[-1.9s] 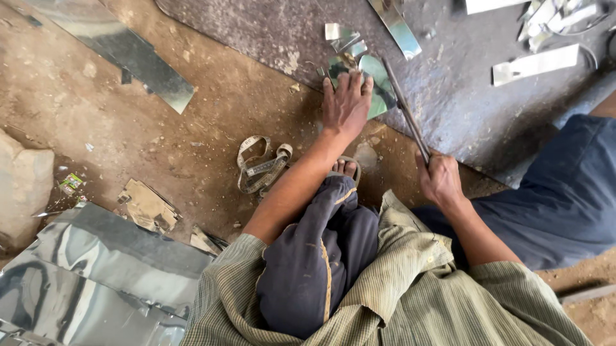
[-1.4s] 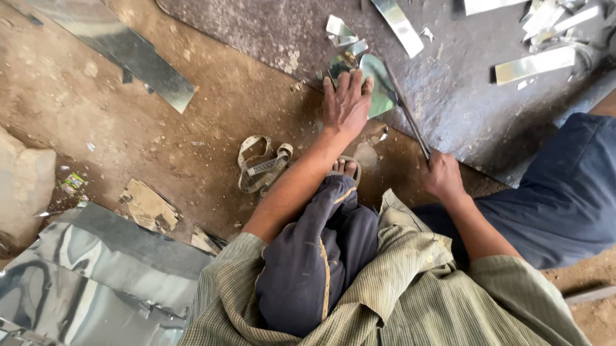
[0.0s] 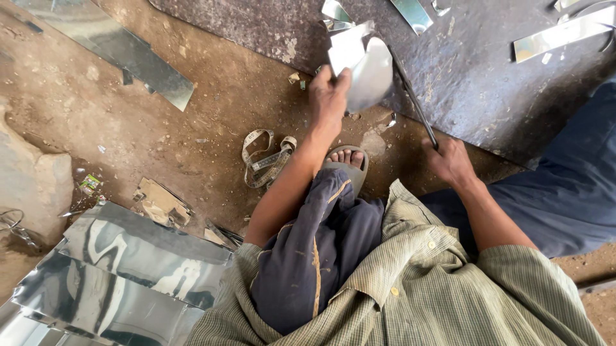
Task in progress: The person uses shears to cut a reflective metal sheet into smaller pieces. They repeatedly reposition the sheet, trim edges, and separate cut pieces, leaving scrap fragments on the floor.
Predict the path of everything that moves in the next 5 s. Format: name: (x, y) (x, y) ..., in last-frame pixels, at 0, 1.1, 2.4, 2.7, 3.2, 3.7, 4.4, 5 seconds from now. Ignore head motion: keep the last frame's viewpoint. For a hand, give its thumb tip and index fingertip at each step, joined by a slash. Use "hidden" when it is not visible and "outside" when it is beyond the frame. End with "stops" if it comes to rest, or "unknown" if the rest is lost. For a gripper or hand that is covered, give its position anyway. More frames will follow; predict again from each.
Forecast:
long dark metal shears: (414, 100) (393, 122) (388, 133) (389, 135) (392, 135) (396, 138) (488, 88) (488, 88)
small reflective metal sheet: (362, 69) (332, 99) (330, 103) (331, 102) (333, 104) (336, 106) (404, 102) (373, 93)
left hand: (347, 69)/(340, 70) (330, 97)/(306, 87) (327, 99)/(307, 89) (329, 99)/(307, 88) (331, 100)/(309, 88) (334, 101)/(311, 89) (379, 109)/(380, 118) (358, 101)/(350, 77)
right hand: (426, 142)/(440, 160) (421, 153)/(441, 167) (419, 160)/(439, 170) (421, 165)/(439, 172) (426, 163)/(445, 174) (426, 165)/(445, 174) (485, 100)/(444, 109) (441, 103)/(439, 96)

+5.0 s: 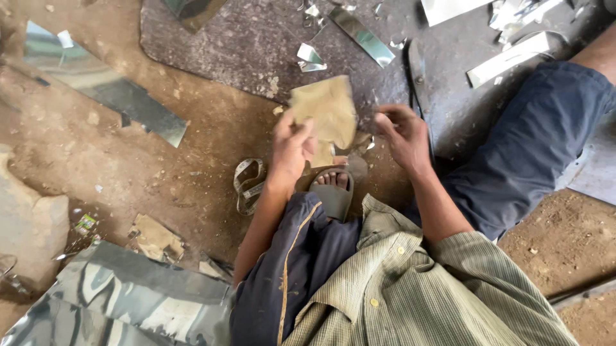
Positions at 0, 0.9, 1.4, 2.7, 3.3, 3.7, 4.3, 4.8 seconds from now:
long dark metal shears: (419, 101) (406, 115) (371, 114) (368, 125) (373, 135) (371, 139) (369, 141) (348, 118)
small reflective metal sheet: (324, 115) (302, 95) (302, 71) (303, 78) (308, 87) (311, 92) (305, 96) (285, 85)
left hand: (311, 122)/(305, 103) (298, 107)/(290, 90) (294, 82)/(286, 52) (295, 88)/(288, 56) (301, 99)/(294, 65) (301, 104)/(289, 67) (301, 108)/(292, 77) (280, 93)/(271, 56)
right hand: (379, 119)/(379, 114) (392, 130)/(393, 148) (377, 152)/(372, 159) (375, 163)/(381, 175) (378, 175)/(391, 187) (374, 182)/(381, 191) (373, 187)/(387, 198) (359, 161)/(364, 170)

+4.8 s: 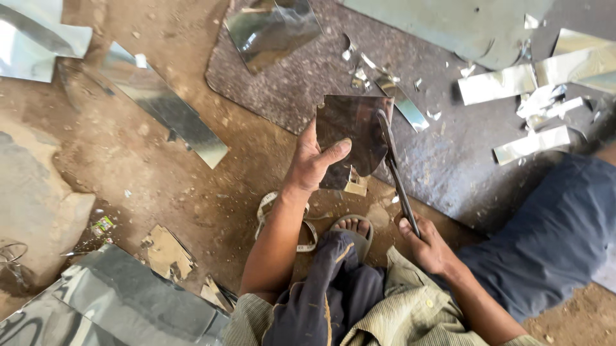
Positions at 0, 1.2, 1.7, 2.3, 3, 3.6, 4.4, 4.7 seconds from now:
long dark metal shears: (397, 176) (391, 167) (393, 174) (399, 156) (390, 152) (390, 161) (387, 169) (384, 173)
small reflective metal sheet: (352, 137) (340, 130) (345, 131) (352, 97) (350, 99) (353, 93) (362, 93) (357, 96)
left hand: (347, 145)/(343, 109) (332, 141)/(339, 92) (337, 144)/(345, 90) (311, 121)/(319, 81) (355, 121)/(359, 125) (344, 115)/(346, 115) (347, 119)/(347, 92) (344, 121)/(350, 91)
right hand: (402, 221)/(405, 229) (395, 214)/(407, 229) (396, 220)/(393, 222) (393, 210)/(391, 219) (382, 198)/(374, 200) (387, 205)/(389, 219) (386, 214)/(389, 222) (385, 217)/(398, 236)

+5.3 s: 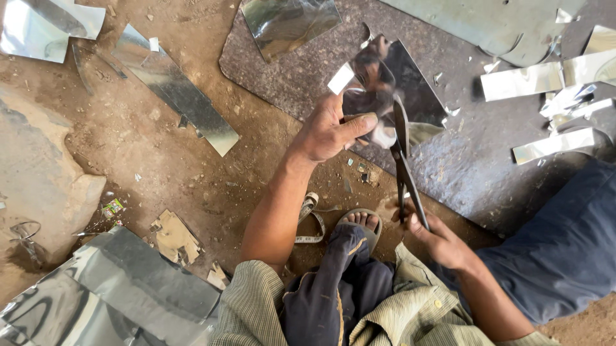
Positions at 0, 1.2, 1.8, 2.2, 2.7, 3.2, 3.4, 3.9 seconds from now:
long dark metal shears: (402, 163) (418, 172) (421, 167) (416, 172) stops
small reflective metal sheet: (388, 91) (393, 108) (414, 108) (403, 121) (410, 121) (404, 123) (401, 122) (399, 127)
left hand: (372, 119)/(382, 102) (323, 85)/(330, 48) (376, 119)/(383, 122) (415, 114)/(406, 106) (404, 104)/(408, 89) (397, 105)/(404, 95) (393, 106)/(400, 88) (392, 111)/(393, 104)
right hand: (408, 218)/(394, 213) (425, 221)/(420, 219) (413, 201)/(396, 206) (404, 213)/(397, 209) (393, 201)/(389, 200) (390, 198)/(390, 203) (390, 200)/(392, 204) (400, 198)/(388, 195)

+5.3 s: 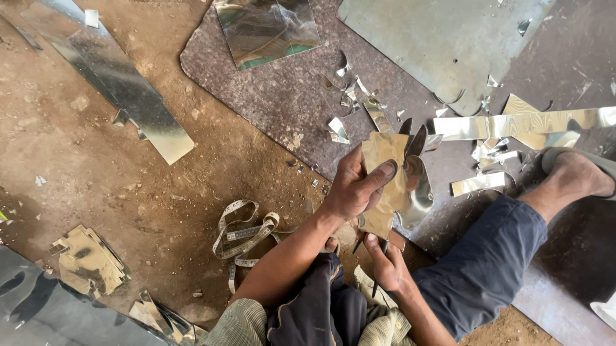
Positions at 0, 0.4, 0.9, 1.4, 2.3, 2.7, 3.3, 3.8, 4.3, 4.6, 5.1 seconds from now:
long dark metal shears: (399, 197) (401, 195) (401, 194) (371, 185) (365, 182) (364, 176) (397, 184) (383, 188) stops
small reflective metal sheet: (387, 183) (387, 183) (386, 181) (349, 168) (351, 173) (353, 167) (349, 118) (353, 136) (358, 140) (364, 139) (371, 140)
left hand: (388, 167)/(392, 159) (389, 166)/(393, 154) (390, 166)/(393, 156) (336, 154)/(342, 133) (343, 162)/(351, 146) (347, 157)/(354, 146) (356, 104)/(349, 96) (364, 122)/(362, 109) (371, 125)/(371, 104) (378, 126)/(379, 101) (380, 126)/(383, 109)
right hand: (372, 236)/(362, 235) (376, 236)/(363, 237) (375, 235)/(366, 232) (368, 233)/(359, 213) (367, 224)/(367, 227) (361, 219)/(370, 238) (401, 223)/(391, 220) (390, 222)/(381, 220) (389, 222)/(383, 219) (392, 221)/(390, 232) (386, 224)/(391, 246)

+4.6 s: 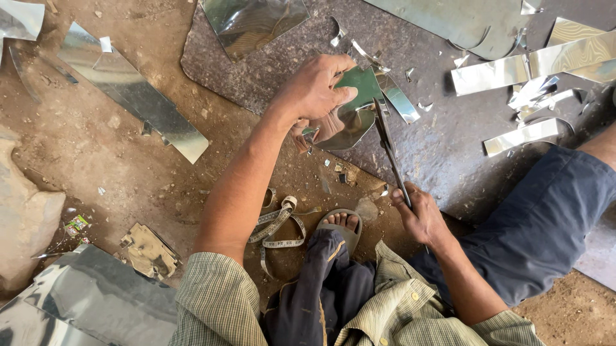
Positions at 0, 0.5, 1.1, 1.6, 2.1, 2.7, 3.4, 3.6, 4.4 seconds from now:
long dark metal shears: (391, 156) (391, 155) (391, 150) (442, 148) (437, 135) stops
small reflective metal sheet: (345, 110) (349, 109) (361, 130) (345, 99) (381, 140) (383, 152) (372, 154) (367, 157) (144, 245)
left hand: (356, 93)/(354, 65) (356, 92)/(357, 73) (357, 117)/(353, 96) (326, 109)/(318, 101) (347, 146)/(357, 142) (349, 142)/(352, 140) (347, 135)/(348, 144) (347, 151)/(344, 147) (146, 263)/(156, 266)
right hand: (395, 190)/(397, 201) (393, 193)/(403, 215) (391, 189)/(400, 194) (428, 173)/(448, 186) (424, 135)/(407, 140) (417, 146)/(404, 154) (400, 142)/(395, 156) (394, 144)/(389, 155) (372, 165)/(370, 168)

